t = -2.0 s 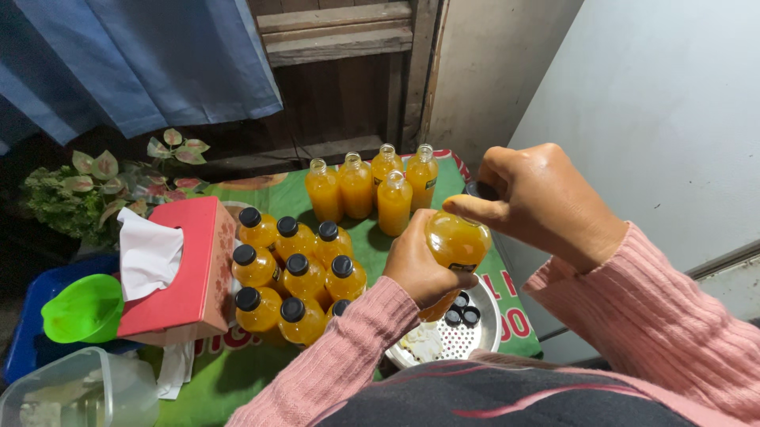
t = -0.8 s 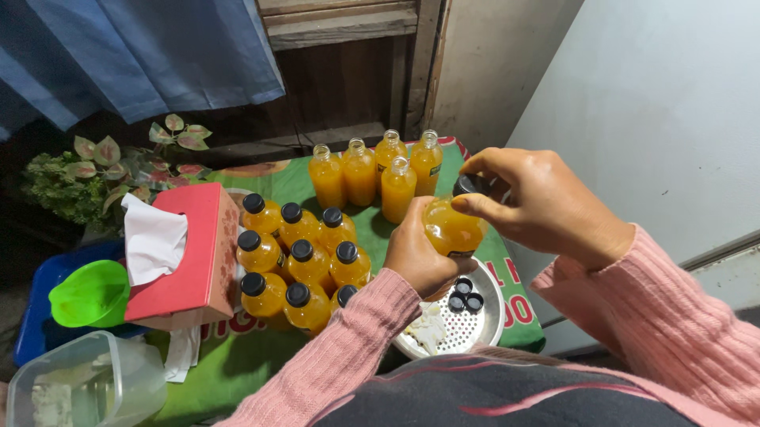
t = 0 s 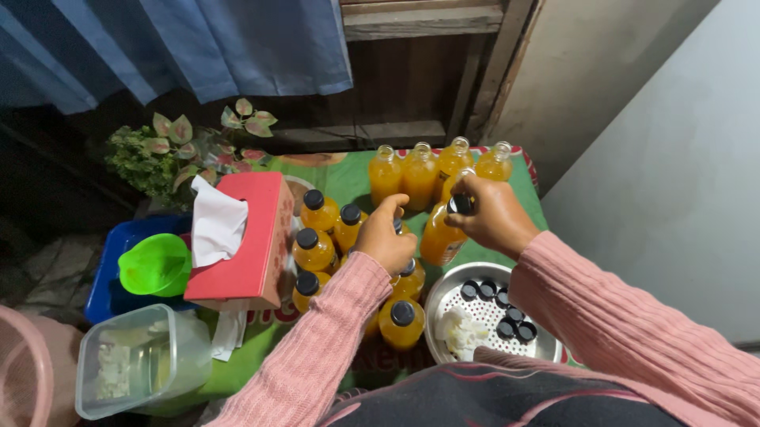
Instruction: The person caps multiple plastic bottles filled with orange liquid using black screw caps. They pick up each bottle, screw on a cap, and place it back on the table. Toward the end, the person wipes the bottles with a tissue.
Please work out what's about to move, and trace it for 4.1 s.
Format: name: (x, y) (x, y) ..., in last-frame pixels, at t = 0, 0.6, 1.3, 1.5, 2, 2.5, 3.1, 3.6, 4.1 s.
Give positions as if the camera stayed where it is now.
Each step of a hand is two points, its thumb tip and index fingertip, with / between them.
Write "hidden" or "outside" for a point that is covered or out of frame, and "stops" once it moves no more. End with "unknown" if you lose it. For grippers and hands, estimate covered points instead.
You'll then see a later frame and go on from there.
plastic bottle of orange liquid: (444, 232) (426, 240) (437, 235) stops
plastic bottle of orange liquid: (456, 186) (456, 186) (456, 186) (456, 186) (456, 186) (456, 186) (463, 193) (486, 193) (539, 215)
round perforated metal tray: (493, 320) (493, 320) (489, 327) (498, 325) (530, 332) (530, 323) stops
black screw cap: (461, 204) (435, 218) (442, 216) stops
left hand: (410, 235)/(403, 198) (416, 242)/(410, 206) (451, 258)/(446, 227) (464, 266)/(456, 231) (469, 281)/(463, 247) (458, 220)/(444, 166) (456, 206)/(445, 155) (490, 228)/(467, 151) (565, 252)/(532, 179)
right hand: (447, 219)/(456, 195) (429, 233)/(430, 210) (523, 333)/(533, 326) (533, 333)/(546, 330) (560, 337)/(580, 340) (484, 204)/(509, 162) (466, 199)/(473, 170) (492, 186)/(503, 166) (549, 199)/(557, 172)

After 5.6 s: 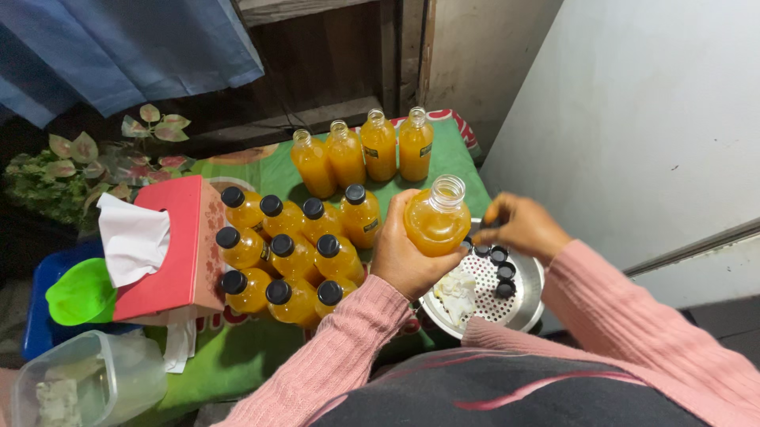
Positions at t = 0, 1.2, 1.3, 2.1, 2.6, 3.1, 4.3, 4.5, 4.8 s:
plastic bottle of orange liquid: (435, 223) (451, 221) (452, 219) (464, 216) (464, 207) (454, 210) (398, 234) (384, 239) (374, 246)
black screw cap: (492, 222) (458, 193) (459, 191) (481, 167) (485, 159) (466, 176) (393, 207) (376, 215) (375, 219)
left hand: (465, 249)/(423, 194) (482, 251)/(443, 191) (482, 250)/(444, 191) (497, 244)/(463, 188) (493, 234)/(461, 176) (487, 241)/(451, 178) (444, 266)/(394, 198) (402, 269)/(374, 199) (356, 242)/(347, 200)
right hand: (477, 241)/(489, 224) (470, 200)/(439, 168) (473, 199)/(442, 168) (466, 192)/(481, 154) (449, 181)/(480, 140) (475, 205)/(436, 149) (401, 223)/(412, 186) (383, 230)/(393, 194) (383, 236)/(389, 205)

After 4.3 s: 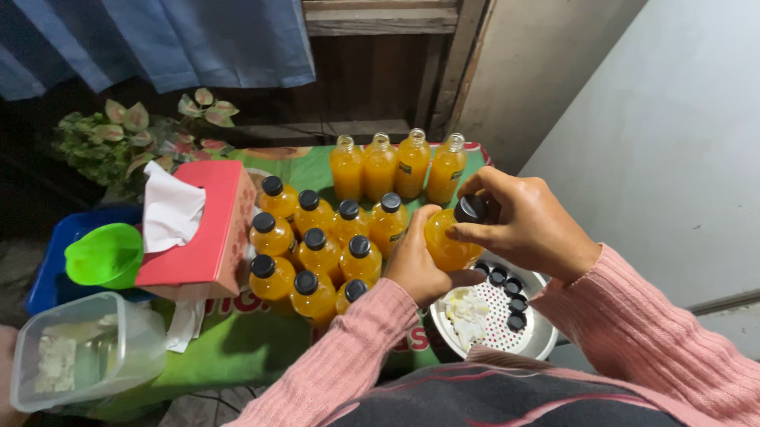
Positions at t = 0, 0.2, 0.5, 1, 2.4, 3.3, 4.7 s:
plastic bottle of orange liquid: (451, 241) (431, 245) (417, 252) (405, 259) (395, 241) stops
plastic bottle of orange liquid: (347, 170) (347, 170) (347, 170) (347, 170) (347, 170) (346, 135) (470, 200)
black screw cap: (470, 210) (448, 216) (431, 225) (410, 235) (400, 225) stops
left hand: (482, 281)/(440, 211) (434, 279)/(416, 209) (391, 246)/(389, 206) (384, 235)/(387, 198) (344, 172)/(322, 135) (365, 170)/(328, 108) (504, 228)/(468, 170)
right hand: (454, 232)/(468, 200) (432, 236)/(446, 205) (421, 245)/(431, 217) (407, 251)/(413, 231) (345, 168)/(344, 138) (341, 123)/(342, 101) (498, 331)/(501, 320)

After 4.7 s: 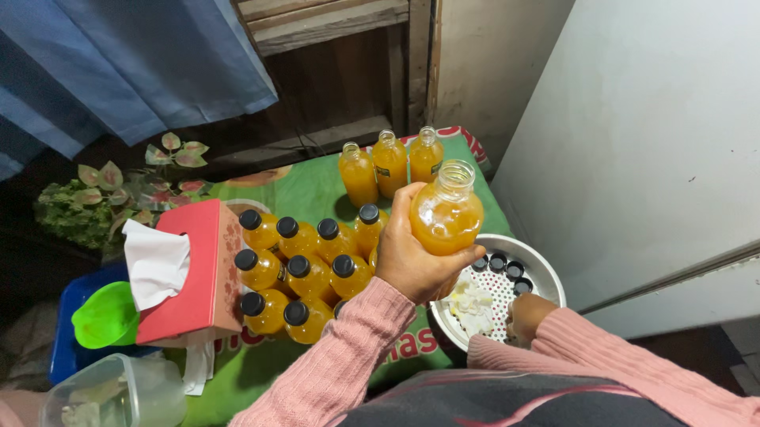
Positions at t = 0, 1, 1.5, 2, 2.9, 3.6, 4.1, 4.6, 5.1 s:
plastic bottle of orange liquid: (445, 218) (462, 229) (469, 235) (473, 253) (477, 261) (457, 247) (401, 306) (393, 317) (393, 312)
black screw cap: hidden (482, 185) (485, 201) (489, 201) (489, 215) (463, 208) (405, 276) (389, 299) (389, 299)
left hand: (481, 251)/(434, 192) (498, 269)/(450, 203) (504, 278)/(456, 211) (509, 289)/(469, 223) (512, 297)/(468, 230) (499, 284)/(445, 214) (392, 298)/(386, 249) (381, 285)/(375, 250) (386, 268)/(382, 237)
right hand: (514, 330)/(516, 316) (495, 194)/(464, 161) (501, 215)/(468, 178) (465, 213)/(508, 195) (472, 219)/(486, 201) (449, 225)/(446, 187) (398, 290)/(396, 265) (395, 312)/(379, 284) (393, 302)/(386, 274)

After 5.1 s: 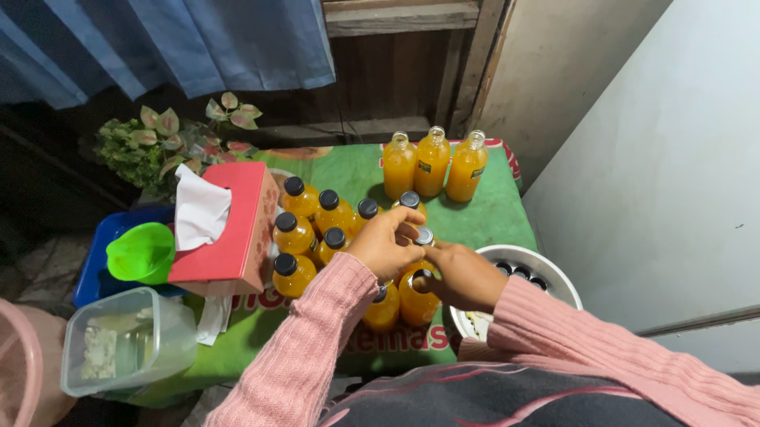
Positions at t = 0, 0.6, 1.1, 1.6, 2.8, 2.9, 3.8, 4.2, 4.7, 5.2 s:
plastic bottle of orange liquid: (418, 297) (416, 263) stops
plastic bottle of orange liquid: (399, 166) (399, 166) (399, 166) (407, 150) (464, 170) (493, 180) (513, 206) (515, 217) stops
black screw cap: (423, 281) (422, 257) stops
left hand: (423, 252)/(422, 222) (401, 164)/(380, 116) (403, 153)/(388, 115) (414, 158)/(411, 135) (488, 142)/(492, 100) (495, 188)/(503, 94) (540, 244)/(512, 182) (540, 254)/(512, 190) (541, 255)/(510, 190) (544, 259)/(515, 186)
right hand: (422, 286)/(420, 258) (422, 159)/(436, 112) (407, 147)/(420, 114) (410, 151)/(417, 124) (454, 167)/(482, 117) (481, 179)/(513, 136) (557, 215)/(541, 222) (512, 300)/(519, 284) (523, 319)/(525, 299) (613, 169)/(609, 152)

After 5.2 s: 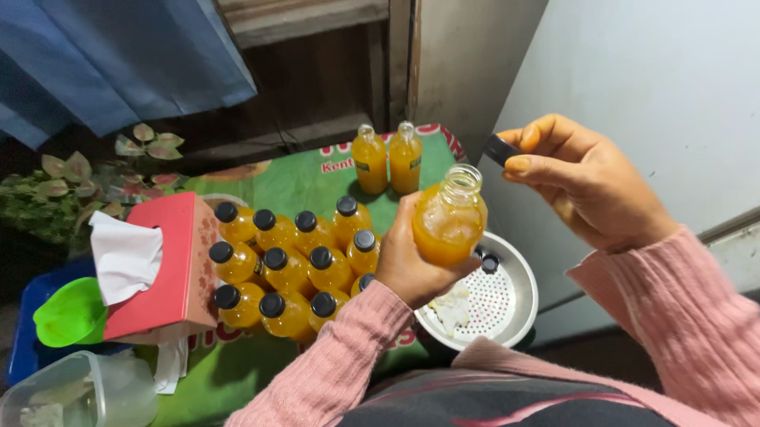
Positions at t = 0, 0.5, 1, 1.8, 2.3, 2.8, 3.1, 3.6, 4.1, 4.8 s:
plastic bottle of orange liquid: (449, 223) (442, 223) (449, 237) (460, 228) (462, 241) (463, 233) (456, 227) (425, 213) (391, 195) (378, 216)
black screw cap: (500, 151) (464, 170) (467, 172) (485, 168) (487, 161) (492, 163) (479, 160) (451, 146) (416, 147) (399, 199)
left hand: (480, 265)/(439, 194) (473, 264)/(435, 193) (482, 272)/(453, 202) (489, 268)/(458, 189) (494, 273)/(462, 199) (489, 274)/(464, 187) (484, 265)/(454, 180) (464, 249)/(425, 166) (351, 194)/(332, 167) (355, 220)/(348, 191)
right hand: (524, 163)/(517, 145) (479, 199)/(436, 159) (475, 192)/(442, 156) (492, 196)/(460, 154) (468, 183)/(471, 150) (479, 191)/(471, 151) (464, 194)/(451, 142) (431, 179)/(435, 139) (397, 168)/(408, 134) (390, 215)/(391, 192)

